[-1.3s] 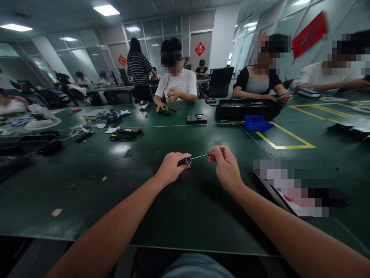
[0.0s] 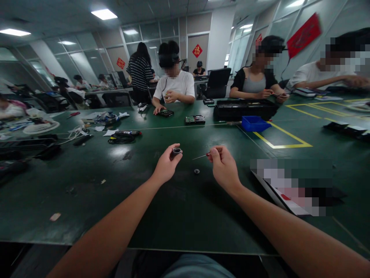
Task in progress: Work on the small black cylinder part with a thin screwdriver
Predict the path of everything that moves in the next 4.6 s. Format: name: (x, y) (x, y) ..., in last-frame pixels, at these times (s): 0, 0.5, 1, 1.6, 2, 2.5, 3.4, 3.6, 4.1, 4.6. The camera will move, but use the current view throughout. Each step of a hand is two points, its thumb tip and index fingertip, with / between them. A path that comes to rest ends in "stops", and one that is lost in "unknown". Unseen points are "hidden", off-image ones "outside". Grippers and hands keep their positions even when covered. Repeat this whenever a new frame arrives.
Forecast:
small black cylinder part: (176, 152) (188, 162) (190, 167) (139, 158) (81, 159) (18, 178) (85, 155) (99, 150) (168, 149) (181, 162)
small round metal insert: (197, 171) (197, 171) hidden hidden hidden hidden hidden hidden hidden (183, 161)
left hand: (181, 155)/(180, 146) (195, 165)/(196, 164) (198, 172)/(196, 171) (141, 151)/(147, 149) (81, 155)/(84, 152) (16, 175)/(16, 175) unknown

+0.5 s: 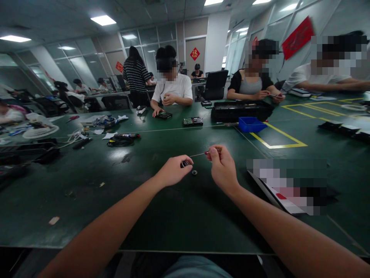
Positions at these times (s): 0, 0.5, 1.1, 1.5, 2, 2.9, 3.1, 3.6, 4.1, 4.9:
small black cylinder part: (185, 164) (187, 168) (137, 160) (79, 162) (17, 183) (84, 158) (98, 153) (165, 151) (179, 164) (179, 163)
thin red-handled screwdriver: (205, 153) (205, 154) (203, 156) (202, 156) (201, 157) (201, 158) (201, 158) (202, 157) (200, 162) (198, 157)
small round metal insert: (194, 172) hidden hidden hidden hidden hidden hidden hidden (180, 163) (182, 163)
left hand: (192, 166)/(193, 165) (195, 173)/(193, 172) (139, 154)/(145, 152) (80, 159)/(82, 156) (16, 179)/(16, 179) unknown
right hand: (212, 148)/(208, 150) (212, 147)/(208, 151) (209, 149)/(205, 153) (208, 149)/(205, 153) (207, 150)/(204, 154) (207, 150)/(203, 154) (207, 150)/(204, 154) (208, 150)/(204, 154) (202, 152)/(201, 158) (203, 152)/(201, 153)

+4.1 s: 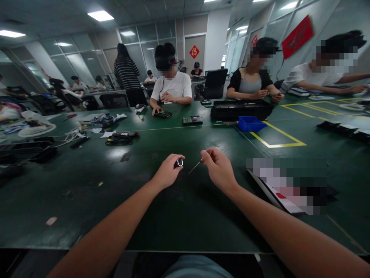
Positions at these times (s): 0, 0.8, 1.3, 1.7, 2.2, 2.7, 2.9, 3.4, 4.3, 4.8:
small black cylinder part: (179, 163) (179, 163) (179, 163) (178, 164) (178, 164) (180, 163) (181, 163) (178, 158) (181, 174) (147, 155)
thin red-handled screwdriver: (200, 161) (198, 156) (196, 160) (195, 161) (197, 162) (199, 156) (202, 158) (203, 153) (201, 157) (201, 156)
small round metal insert: (180, 162) (182, 162) (182, 163) (181, 163) (182, 163) (183, 162) (184, 163) (183, 177) hidden hidden
left hand: (181, 167)/(186, 159) (184, 167)/(186, 157) (184, 168)/(186, 158) (183, 168)/(185, 158) (184, 169)/(186, 158) (184, 166)/(188, 156) (184, 167)/(189, 157) (181, 162)/(183, 152) (187, 176)/(187, 176) (150, 145)/(153, 146)
right hand: (202, 151)/(202, 158) (204, 151)/(202, 152) (197, 155)/(206, 167) (197, 163)/(194, 161) (201, 158)/(195, 155) (207, 148)/(203, 152) (209, 147)/(206, 153) (208, 148)/(206, 150) (206, 150)/(203, 153) (206, 150)/(204, 153)

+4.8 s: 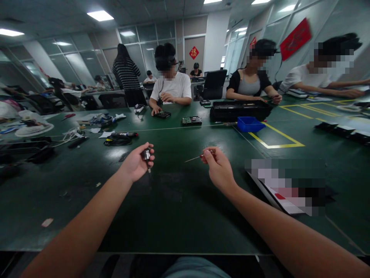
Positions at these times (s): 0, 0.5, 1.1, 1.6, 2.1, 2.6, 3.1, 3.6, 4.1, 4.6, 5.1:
small black cylinder part: (146, 155) (65, 164) (20, 185) (57, 172) (97, 160) (139, 146) (186, 169) (180, 166) (180, 163) stops
thin red-handled screwdriver: (199, 157) (199, 158) (200, 158) (199, 158) (199, 158) (199, 158) (200, 156) (199, 165) (198, 156) (196, 159) (195, 160)
small round metal insert: hidden hidden hidden hidden hidden hidden (186, 170) (183, 166) (183, 162) stops
left hand: (148, 145)/(151, 146) (70, 159)/(72, 155) (17, 181)/(16, 175) unknown
right hand: (205, 150)/(202, 153) (204, 151)/(201, 154) (204, 151)/(201, 154) (203, 151)/(200, 154) (203, 151)/(201, 154) (203, 151)/(200, 154) (205, 150)/(202, 153) (199, 152)/(201, 160) (203, 151)/(201, 152) (199, 153)/(202, 160) (196, 157)/(200, 163)

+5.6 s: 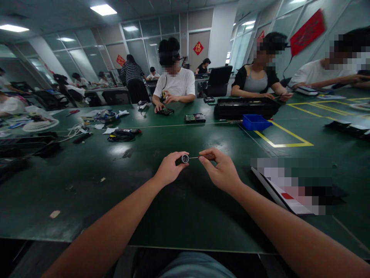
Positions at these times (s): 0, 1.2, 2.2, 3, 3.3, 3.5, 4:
small black cylinder part: (182, 160) (183, 159) (185, 163) (183, 160) (175, 148) (182, 154) (194, 161)
thin red-handled screwdriver: (199, 157) (203, 153) (203, 157) (205, 155) (207, 153) stops
small round metal insert: (185, 159) (186, 157) (189, 163) (197, 162) (197, 162) (197, 162) hidden
left hand: (187, 164)/(190, 155) (188, 163)/(190, 153) (189, 168)/(192, 157) (188, 164)/(189, 156) (183, 148)/(181, 146) (191, 156)/(190, 156) (197, 163)/(196, 162)
right hand: (201, 158)/(199, 156) (211, 146)/(206, 150) (207, 151)/(204, 154) (208, 149)/(206, 152) (210, 148)/(207, 151) stops

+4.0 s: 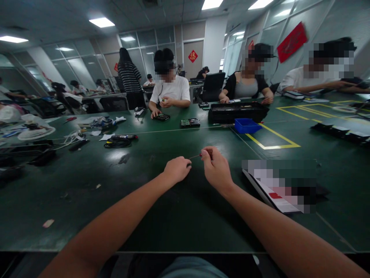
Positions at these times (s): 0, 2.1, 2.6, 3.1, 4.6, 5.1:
small black cylinder part: (188, 164) hidden hidden (18, 188) (180, 163) (179, 162)
thin red-handled screwdriver: (200, 155) (195, 160) (195, 160) (195, 160) (193, 164) (195, 158)
right hand: (203, 151)/(201, 153) (197, 155)/(195, 159) (197, 155)/(195, 159) (197, 155)/(195, 159) (194, 158)/(194, 163) (200, 154)/(198, 154)

